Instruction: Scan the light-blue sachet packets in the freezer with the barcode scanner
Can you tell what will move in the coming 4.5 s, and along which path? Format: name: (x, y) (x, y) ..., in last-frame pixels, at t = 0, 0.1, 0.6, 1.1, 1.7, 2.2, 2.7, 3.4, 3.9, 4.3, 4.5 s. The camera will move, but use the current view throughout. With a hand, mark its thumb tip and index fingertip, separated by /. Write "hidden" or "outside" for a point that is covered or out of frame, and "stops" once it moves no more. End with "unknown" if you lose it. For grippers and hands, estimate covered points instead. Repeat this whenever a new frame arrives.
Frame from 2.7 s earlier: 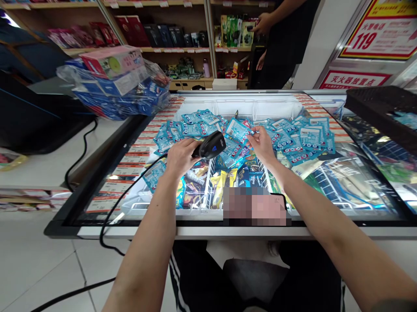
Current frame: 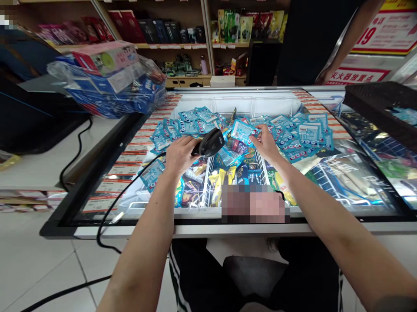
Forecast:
black corded barcode scanner: (209, 143) (209, 143) (215, 144) (216, 145) (216, 145) (212, 142) (211, 140) (172, 143) (169, 148) (178, 149) (183, 149)
light-blue sachet packet: (243, 132) (243, 132) (244, 131) (244, 131) (244, 131) (252, 130) hidden hidden hidden hidden hidden
light-blue sachet packet: hidden hidden hidden hidden hidden hidden hidden hidden (199, 153) (208, 150) (219, 149)
left hand: (201, 152)/(202, 141) (201, 153)/(202, 142) (206, 154)/(207, 143) (205, 154)/(208, 144) (205, 154)/(208, 143) (204, 152)/(205, 140) (204, 151)/(204, 139) (163, 157)/(161, 144) (163, 161)/(160, 150) (169, 162)/(168, 149) (174, 163)/(173, 150)
right hand: (250, 135)/(254, 129) (251, 135)/(254, 128) (250, 134)/(253, 128) (250, 134)/(253, 128) (249, 135)/(253, 129) (257, 132)/(257, 126) (251, 138)/(250, 136) (239, 148)/(234, 146) (210, 161)/(207, 156) (214, 162)/(212, 149) (231, 150)/(221, 149)

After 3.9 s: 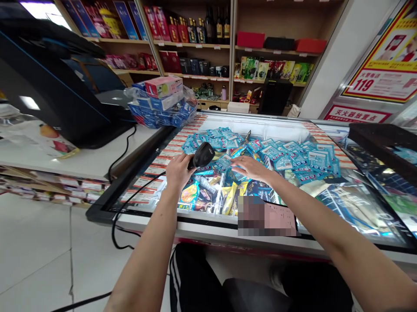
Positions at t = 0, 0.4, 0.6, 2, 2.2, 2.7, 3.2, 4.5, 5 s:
black corded barcode scanner: (201, 156) (208, 158) (212, 158) (243, 156) (244, 157) (245, 158) (244, 160) (197, 163) (191, 162)
light-blue sachet packet: (225, 163) (232, 162) (241, 162) (264, 151) (265, 151) (266, 150) (272, 154) hidden hidden
left hand: (195, 166)/(194, 157) (200, 167)/(201, 157) (203, 169)/(205, 158) (236, 165)/(237, 156) (237, 166)/(238, 157) (237, 167)/(238, 157) (236, 168)/(237, 159) (190, 175)/(187, 165) (186, 176)/(179, 169)
right hand: (234, 170)/(230, 167) (237, 172)/(235, 161) (251, 164)/(242, 163) (275, 155)/(272, 149) (275, 155)/(274, 148) (276, 155)/(275, 147) (275, 158)/(278, 155) (263, 162)/(259, 156) (217, 178)/(207, 169)

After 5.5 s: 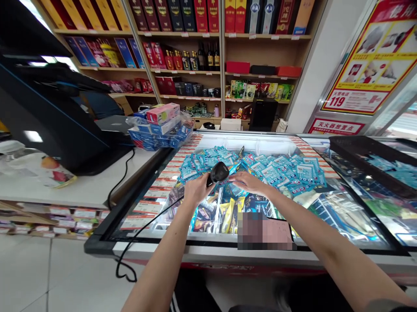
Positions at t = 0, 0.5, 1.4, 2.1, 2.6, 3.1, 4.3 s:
black corded barcode scanner: (218, 173) (196, 158) (213, 173) (217, 168) (234, 170) (253, 174) (250, 174)
light-blue sachet packet: hidden hidden hidden (242, 172) (259, 167) (266, 169) (282, 164)
left hand: (213, 184)/(208, 178) (196, 165)/(191, 158) (209, 181)/(208, 174) (212, 178)/(209, 171) (226, 179)/(228, 169) (243, 179)/(246, 172) (242, 179)/(244, 173)
right hand: (234, 184)/(228, 182) (218, 153)/(221, 144) (225, 169)/(223, 162) (244, 178)/(248, 168) (260, 170)/(263, 162) (269, 168)/(269, 170) (288, 166)/(291, 160)

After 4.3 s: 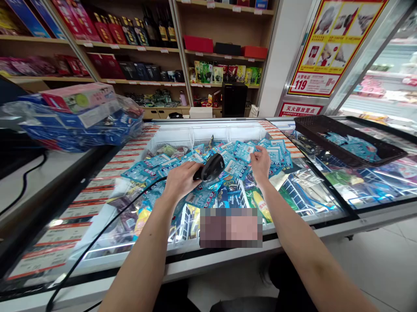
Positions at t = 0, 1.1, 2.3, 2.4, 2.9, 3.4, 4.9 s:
black corded barcode scanner: (210, 168) (197, 162) (201, 165) (202, 165) (205, 168) (208, 169) (199, 164)
light-blue sachet packet: hidden (222, 170) (227, 156) (231, 153) hidden hidden hidden
left hand: (201, 177)/(203, 168) (188, 174)/(187, 163) (191, 175)/(192, 166) (192, 176)/(193, 166) (197, 179)/(197, 168) (199, 179)/(200, 169) (190, 174)/(190, 165)
right hand: (252, 153)/(255, 147) (227, 169)/(226, 163) (232, 160)/(233, 151) (239, 157)/(239, 147) (230, 162)/(232, 151) (237, 156)/(238, 150) (229, 170)/(224, 166)

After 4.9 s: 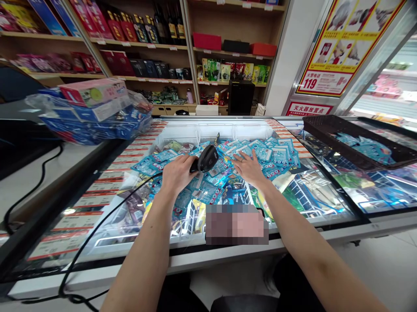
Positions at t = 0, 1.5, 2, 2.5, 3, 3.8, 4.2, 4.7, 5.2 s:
light-blue sachet packet: hidden (226, 161) (236, 151) (236, 151) (236, 151) (252, 149) hidden hidden hidden
right hand: (235, 166)/(230, 162) (231, 165)/(231, 154) (241, 155)/(247, 151) (242, 155)/(247, 150) (242, 155)/(246, 150) (257, 152)/(257, 144) (230, 172)/(229, 160) (235, 166)/(235, 157) (242, 159)/(245, 150)

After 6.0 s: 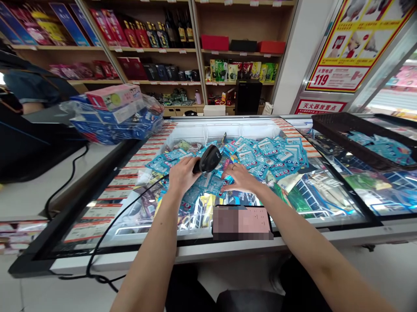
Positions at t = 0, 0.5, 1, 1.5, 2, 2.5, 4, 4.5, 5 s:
black corded barcode scanner: (208, 159) (209, 160) (212, 162) (214, 163) (215, 163) (213, 163) (194, 152) stops
light-blue sachet packet: hidden (226, 170) (236, 156) (237, 155) (236, 155) (244, 147) hidden hidden hidden
light-blue sachet packet: hidden hidden hidden hidden hidden hidden (216, 177) (216, 173) (228, 166)
left hand: (201, 169)/(201, 160) (201, 170)/(201, 161) (204, 171)/(204, 162) (205, 172)/(206, 163) (205, 172)/(207, 163) (205, 171)/(206, 163) (189, 163)/(186, 156) stops
right hand: (222, 193)/(223, 180) (228, 178)/(232, 165) (241, 160)/(244, 152) (242, 159)/(243, 151) (242, 159)/(243, 152) (249, 155)/(252, 145) (211, 178)/(212, 169) (208, 178)/(216, 171) (220, 171)/(227, 167)

